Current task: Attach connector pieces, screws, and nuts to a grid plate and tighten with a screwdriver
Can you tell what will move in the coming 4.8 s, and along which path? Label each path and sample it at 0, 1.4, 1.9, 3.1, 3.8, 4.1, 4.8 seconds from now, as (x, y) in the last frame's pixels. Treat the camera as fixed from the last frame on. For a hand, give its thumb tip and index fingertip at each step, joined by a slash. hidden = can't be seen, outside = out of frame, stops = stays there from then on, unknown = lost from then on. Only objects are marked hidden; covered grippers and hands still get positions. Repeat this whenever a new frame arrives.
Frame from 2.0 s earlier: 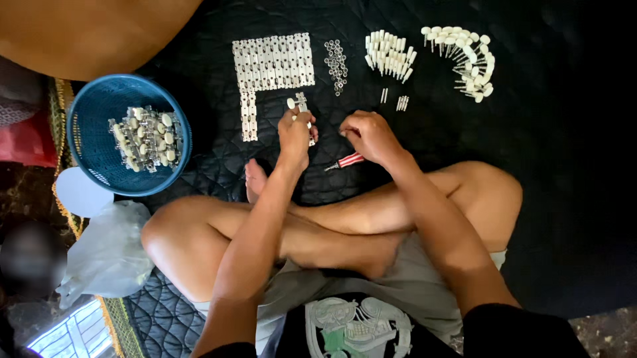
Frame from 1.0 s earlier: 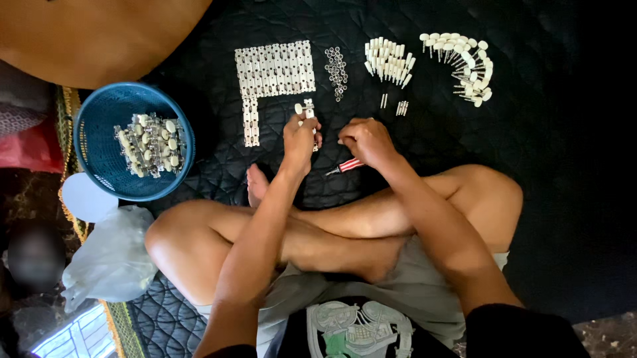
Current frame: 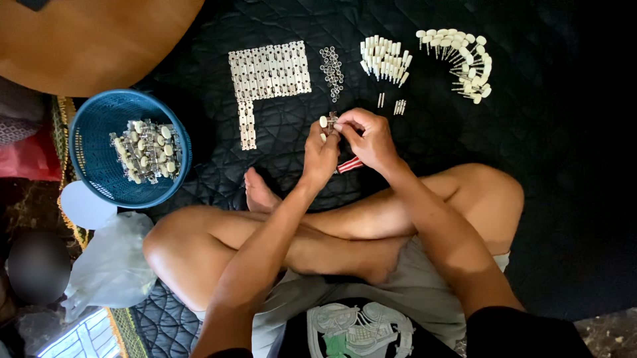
metal tuner plate with white peg: (330, 131) (337, 143) (336, 143) (325, 133) (325, 133) (320, 126) (314, 123)
stars-and-stripes screwdriver: (349, 165) (349, 165) (349, 165) (352, 119) (349, 122) stops
left hand: (334, 132)/(335, 130) (341, 141)/(344, 136) (340, 139)/(343, 135) (329, 133)/(330, 128) (328, 132)/(329, 127) (321, 129)/(319, 122) (316, 128)/(307, 116)
right hand: (337, 124)/(335, 123) (342, 130)/(343, 118) (342, 125)/(343, 116) (365, 126)/(357, 117) (363, 128)/(356, 121) (358, 130)/(352, 123) (360, 125)/(360, 119)

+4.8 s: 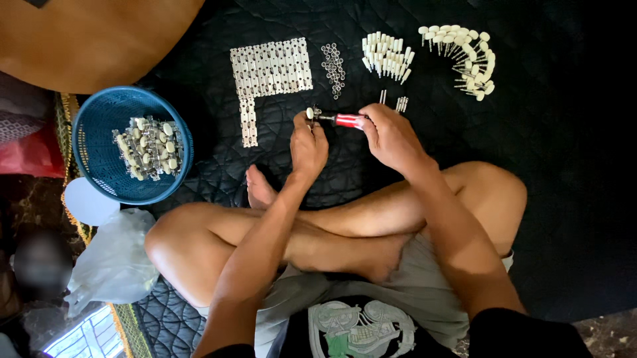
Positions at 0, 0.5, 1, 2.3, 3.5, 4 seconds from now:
right hand: (361, 122)/(360, 115) (352, 131)/(353, 117) (353, 127)/(353, 114) (350, 129)/(349, 116) (349, 133)/(345, 117) (347, 133)/(347, 116)

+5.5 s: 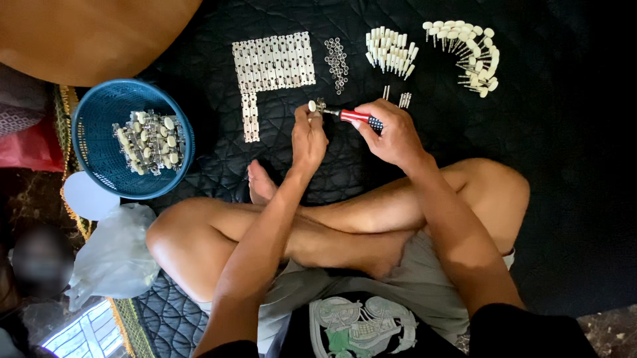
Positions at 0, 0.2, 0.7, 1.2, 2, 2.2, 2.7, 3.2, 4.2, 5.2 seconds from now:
metal tuner plate with white peg: (318, 113) (320, 114) (325, 119) (333, 127) (331, 128) (329, 131) (331, 131) (335, 136) stops
left hand: (314, 115)/(314, 108) (313, 114)/(317, 109) (317, 117)/(324, 112) (327, 122)/(336, 124) (324, 123)/(334, 130) (324, 123)/(334, 128) (328, 123)/(336, 129) (336, 127)/(340, 131) stops
right hand: (355, 121)/(355, 111) (358, 123)/(352, 113) (355, 125)/(351, 110) (353, 120)/(352, 110) (348, 122)/(348, 107) (343, 117)/(351, 96) (343, 117)/(328, 93) (336, 121)/(329, 99) (348, 118)/(334, 97) (343, 118)/(361, 114)

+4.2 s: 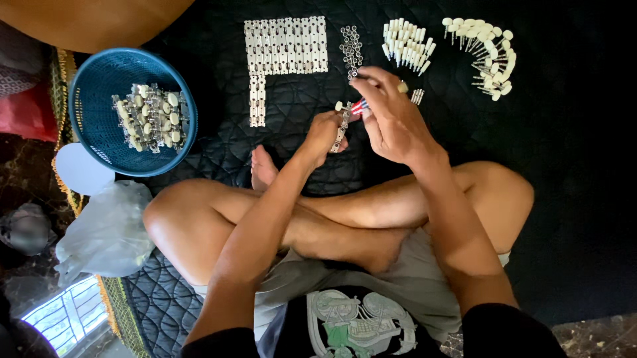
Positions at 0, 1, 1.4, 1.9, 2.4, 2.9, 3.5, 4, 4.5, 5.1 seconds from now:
right hand: (364, 109)/(352, 85) (358, 109)/(376, 106) (359, 114)/(379, 109) (366, 119)/(371, 106) (361, 110)/(376, 100) (361, 116)/(365, 106) (365, 113)/(368, 96) (364, 114)/(371, 103) (356, 108)/(376, 101) (355, 113)/(357, 103)

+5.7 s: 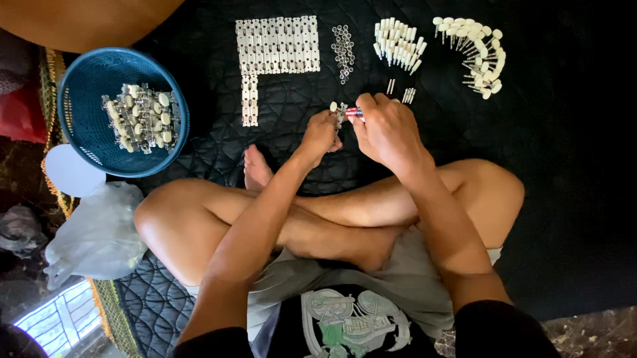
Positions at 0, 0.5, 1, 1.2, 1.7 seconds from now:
metal tuner plate with white peg: (338, 123) (332, 117) (328, 123) (334, 141) (335, 179)
stars-and-stripes screwdriver: (354, 112) (395, 101) (355, 136) (364, 148) hidden
left hand: (335, 116)/(341, 120) (329, 105)/(340, 101) (326, 112)/(336, 108) (337, 135)/(346, 126) (335, 176)/(336, 166)
right hand: (356, 122)/(364, 111) (402, 102)/(406, 95) (356, 143)/(364, 136) (371, 126)/(364, 110) (350, 170)/(349, 157)

